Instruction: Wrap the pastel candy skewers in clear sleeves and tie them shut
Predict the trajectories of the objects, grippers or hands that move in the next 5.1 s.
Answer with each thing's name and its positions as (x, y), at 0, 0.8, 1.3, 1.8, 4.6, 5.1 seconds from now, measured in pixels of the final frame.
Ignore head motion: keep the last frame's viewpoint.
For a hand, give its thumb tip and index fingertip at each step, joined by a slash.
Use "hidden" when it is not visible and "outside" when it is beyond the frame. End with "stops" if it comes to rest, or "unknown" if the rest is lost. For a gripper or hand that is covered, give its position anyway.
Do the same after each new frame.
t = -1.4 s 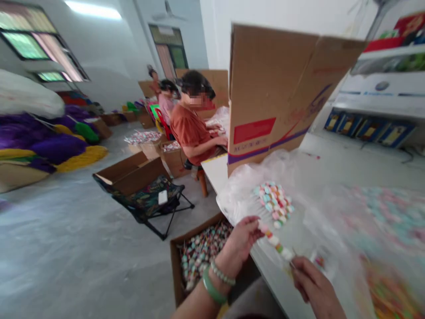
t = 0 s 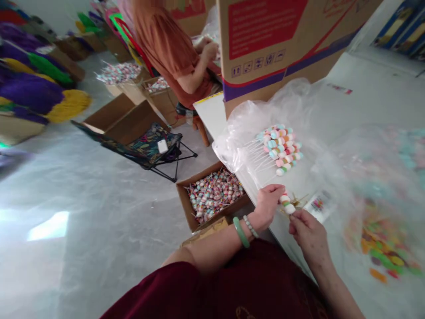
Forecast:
pastel candy skewer: (287, 204) (349, 190) (351, 194) (353, 196) hidden hidden
clear printed candy sleeve: hidden (326, 204) (317, 202) (317, 209) hidden hidden
left hand: (285, 188)/(284, 189) (321, 206)/(321, 207) (317, 195)/(307, 197) (324, 191)/(311, 188) unknown
right hand: (288, 217)/(288, 225) (351, 204)/(345, 206) (351, 210)/(341, 209) (358, 216)/(353, 220) unknown

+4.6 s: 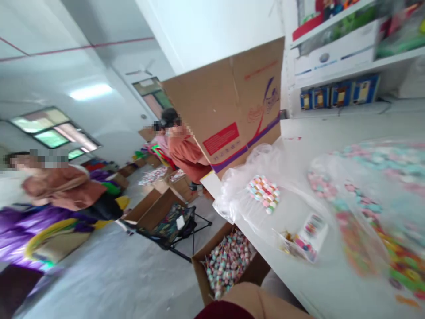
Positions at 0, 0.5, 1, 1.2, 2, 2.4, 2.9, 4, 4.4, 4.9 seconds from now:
pastel candy skewer: hidden hidden hidden (322, 213) (287, 213) (272, 213) (272, 213) (285, 202) (281, 205) (282, 205)
clear printed candy sleeve: hidden hidden hidden (297, 223) (269, 229) (273, 228) (272, 224) (269, 217) stops

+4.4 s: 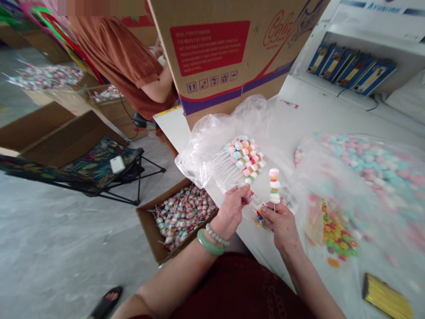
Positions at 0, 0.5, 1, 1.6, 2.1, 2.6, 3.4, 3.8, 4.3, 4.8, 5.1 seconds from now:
pastel candy skewer: (274, 187) (274, 187) (276, 191) (268, 201) (262, 204) (263, 206) (259, 204) stops
clear printed candy sleeve: (254, 200) (251, 197) (252, 193) (249, 184) (247, 186) (258, 197) (257, 201) stops
left hand: (252, 184)/(250, 186) (243, 180)/(248, 184) (241, 181)/(243, 182) (235, 175)/(241, 175) (238, 174)/(240, 176) (253, 186)/(257, 189) (252, 186)/(255, 191) (263, 193)/(265, 203) (258, 190)/(261, 201) (261, 194)/(263, 204) (259, 192)/(258, 194)
right hand: (261, 207)/(265, 209) (264, 204)/(267, 212) (275, 210)/(271, 212) (280, 220)/(276, 219) (274, 223)/(269, 223) (272, 223)/(268, 223) (272, 223)/(266, 224) (267, 219)/(266, 224) (272, 217)/(268, 218) (271, 217)/(265, 218) (269, 217)/(266, 219)

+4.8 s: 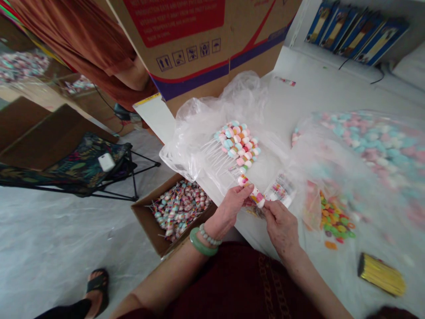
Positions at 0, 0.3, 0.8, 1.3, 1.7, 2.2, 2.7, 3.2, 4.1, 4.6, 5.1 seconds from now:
pastel candy skewer: (253, 192) (252, 193) (254, 193) (246, 186) (240, 190) (238, 189) (246, 188) (241, 188) stops
clear printed candy sleeve: (253, 192) (252, 193) (254, 193) (246, 186) (240, 190) (238, 189) (246, 188) (241, 188) stops
left hand: (255, 185)/(257, 194) (252, 183)/(252, 185) (254, 185)/(258, 191) (250, 179)/(248, 179) (237, 179)/(237, 178) (237, 177)/(236, 177) (247, 182)/(245, 181) (239, 175)/(238, 175) (242, 174)/(244, 175) (240, 173)/(244, 173) (240, 174)/(241, 175)
right hand: (266, 208)/(260, 209) (264, 209)/(261, 210) (263, 209)/(265, 211) (260, 209)/(258, 215) (259, 210)/(259, 213) (255, 211)/(253, 216) (261, 208)/(265, 211) (261, 208)/(256, 213) (253, 215)/(254, 218) (254, 209)/(256, 216) (261, 208)/(258, 216)

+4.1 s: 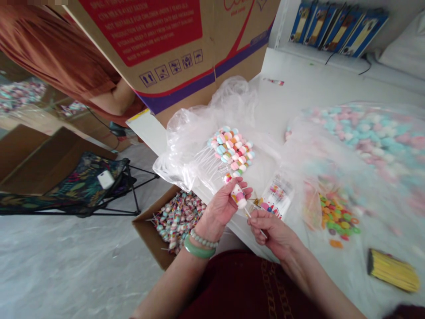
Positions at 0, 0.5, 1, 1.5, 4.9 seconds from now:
pastel candy skewer: (236, 192) (236, 190) (236, 190) (241, 191) (222, 205)
clear printed candy sleeve: (236, 192) (236, 190) (236, 190) (241, 191) (222, 205)
left hand: (236, 179)/(239, 180) (235, 178)/(239, 179) (235, 180)/(236, 181) (237, 180)/(241, 183) (223, 225)/(231, 219)
right hand: (250, 222)/(252, 224) (252, 214)/(255, 221) (259, 212)/(258, 221) (259, 213)/(256, 219) (233, 215)/(231, 214)

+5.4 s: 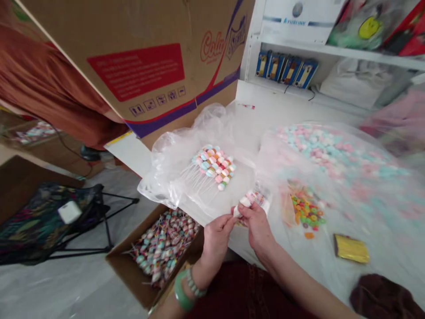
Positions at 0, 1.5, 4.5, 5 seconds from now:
pastel candy skewer: (244, 205) (220, 191) hidden hidden
clear printed candy sleeve: (244, 205) (220, 191) hidden hidden
left hand: (238, 219)/(238, 225) (218, 205)/(218, 210) unknown

